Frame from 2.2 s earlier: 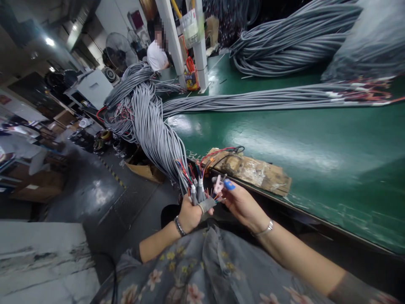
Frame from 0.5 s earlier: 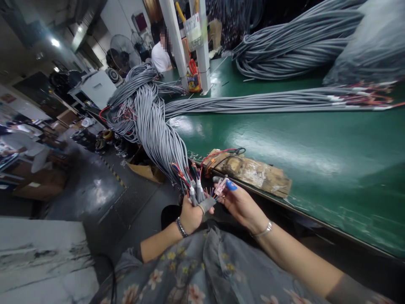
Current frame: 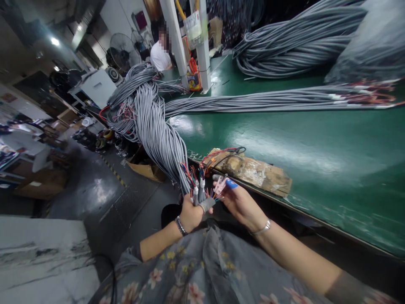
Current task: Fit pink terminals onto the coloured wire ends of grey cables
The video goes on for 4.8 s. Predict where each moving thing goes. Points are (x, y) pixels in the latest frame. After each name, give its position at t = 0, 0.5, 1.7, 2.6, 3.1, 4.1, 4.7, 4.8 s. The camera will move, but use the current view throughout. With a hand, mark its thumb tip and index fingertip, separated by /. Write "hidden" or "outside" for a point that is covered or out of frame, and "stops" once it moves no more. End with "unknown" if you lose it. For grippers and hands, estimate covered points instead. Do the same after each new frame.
bunch of grey cables with coloured wire ends: (199, 193) (192, 194) (206, 202) (194, 195) (197, 191) (204, 191) (198, 197) (195, 196)
left hand: (216, 198)/(209, 203) (208, 196)/(207, 204) (220, 212)/(212, 213) (212, 201)/(209, 209) (216, 198)/(210, 203) (221, 200)/(213, 205) (216, 202)/(206, 207) (214, 202)/(206, 208)
right hand: (227, 179)/(216, 181) (226, 179)/(219, 185) (212, 202)/(213, 204) (214, 200)/(218, 206) (230, 177)/(216, 181) (226, 178)/(216, 183) stops

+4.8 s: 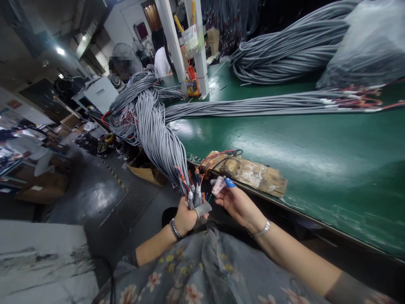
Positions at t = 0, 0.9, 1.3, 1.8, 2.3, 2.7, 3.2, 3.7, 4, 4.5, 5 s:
bunch of grey cables with coloured wire ends: (194, 198) (199, 195) (194, 196) (196, 200) (200, 208) (164, 198) (187, 197) (185, 201) (197, 206) (192, 200) (189, 197)
left hand: (213, 204)/(205, 210) (214, 198)/(211, 207) (211, 201)/(208, 209) (212, 210)/(210, 213) (214, 220)/(211, 215) (177, 204)/(191, 199) (201, 201)/(209, 198) (201, 208)/(203, 213) (213, 215)/(207, 220) (210, 209)/(208, 217) (206, 200)/(206, 211)
right hand: (224, 178)/(216, 184) (226, 180)/(216, 183) (234, 182)/(221, 185) (218, 208)/(218, 214) (215, 216)/(215, 214) (223, 226)/(219, 217) (208, 214)/(209, 215) (200, 207)/(203, 210) (208, 209)/(210, 208) (211, 207)/(214, 212) (209, 213)/(210, 216)

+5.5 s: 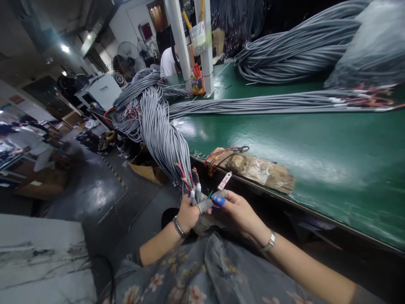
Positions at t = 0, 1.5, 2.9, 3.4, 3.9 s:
bunch of grey cables with coloured wire ends: (196, 194) (205, 184) (201, 189) stops
left hand: (213, 200)/(210, 209) (222, 199)/(213, 202) (221, 200)/(212, 206) (220, 197)/(216, 207) (219, 195)/(216, 205)
right hand: (212, 197)/(214, 200) (231, 175)/(220, 184) (236, 173)/(221, 186) (231, 176)/(221, 184) (229, 177)/(219, 180)

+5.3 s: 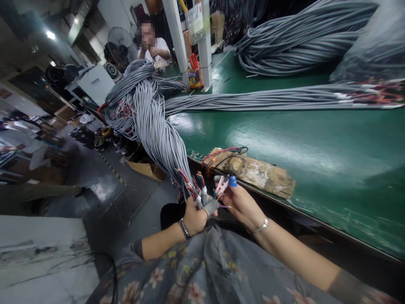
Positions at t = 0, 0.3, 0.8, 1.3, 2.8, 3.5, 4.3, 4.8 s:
bunch of grey cables with coloured wire ends: (201, 198) (199, 201) (208, 204) (203, 202) (204, 193) (199, 198) (199, 197) (194, 195)
left hand: (222, 200)/(215, 210) (220, 202)/(213, 213) (223, 215)/(216, 216) (223, 208)/(214, 218) (223, 201)/(215, 211) (222, 203)/(214, 215) (218, 200)/(214, 213) (211, 196)/(211, 208)
right hand: (229, 176)/(215, 182) (233, 180)/(216, 188) (213, 208)/(214, 206) (214, 204)/(215, 204) (229, 179)/(214, 183) (228, 180)/(218, 183) (230, 177)/(215, 183) (228, 180)/(220, 186)

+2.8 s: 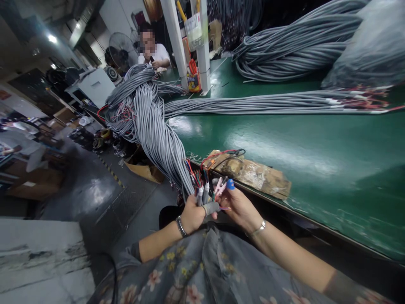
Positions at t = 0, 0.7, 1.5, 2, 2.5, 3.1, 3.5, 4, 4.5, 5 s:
bunch of grey cables with coloured wire ends: (203, 195) (198, 200) (198, 199) (193, 197) (194, 198) (208, 209) (200, 201) (197, 199) (191, 199) (201, 201)
left hand: (221, 202)/(214, 213) (220, 204)/(212, 216) (217, 201)/(212, 215) (210, 197)/(210, 210) (212, 200)/(210, 212) (223, 219)/(213, 220) (218, 205)/(212, 215) (216, 207)/(212, 214) (207, 200)/(209, 211) (219, 209)/(212, 216)
right hand: (228, 181)/(213, 185) (227, 182)/(216, 185) (228, 179)/(214, 184) (226, 182)/(218, 188) (228, 186)/(216, 195) (214, 207)/(215, 208) (215, 204)/(218, 207) (210, 202)/(212, 205) (211, 201)/(215, 206) (207, 201)/(210, 202)

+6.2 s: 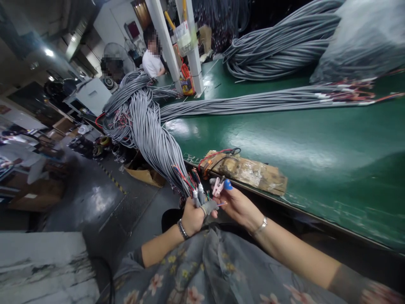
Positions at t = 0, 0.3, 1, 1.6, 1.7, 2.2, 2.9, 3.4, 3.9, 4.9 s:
bunch of grey cables with coloured wire ends: (199, 197) (199, 198) (193, 196) (191, 199) (189, 200) (190, 201) (191, 201) (210, 205) (199, 206) (188, 199)
right hand: (224, 181)/(211, 186) (225, 180)/(212, 186) (227, 179)/(216, 191) (230, 179)/(214, 185) (228, 180)/(214, 185) (227, 180)/(218, 192) (227, 188)/(214, 194) (211, 208)/(214, 208) (208, 203)/(210, 205) (213, 204)/(216, 207)

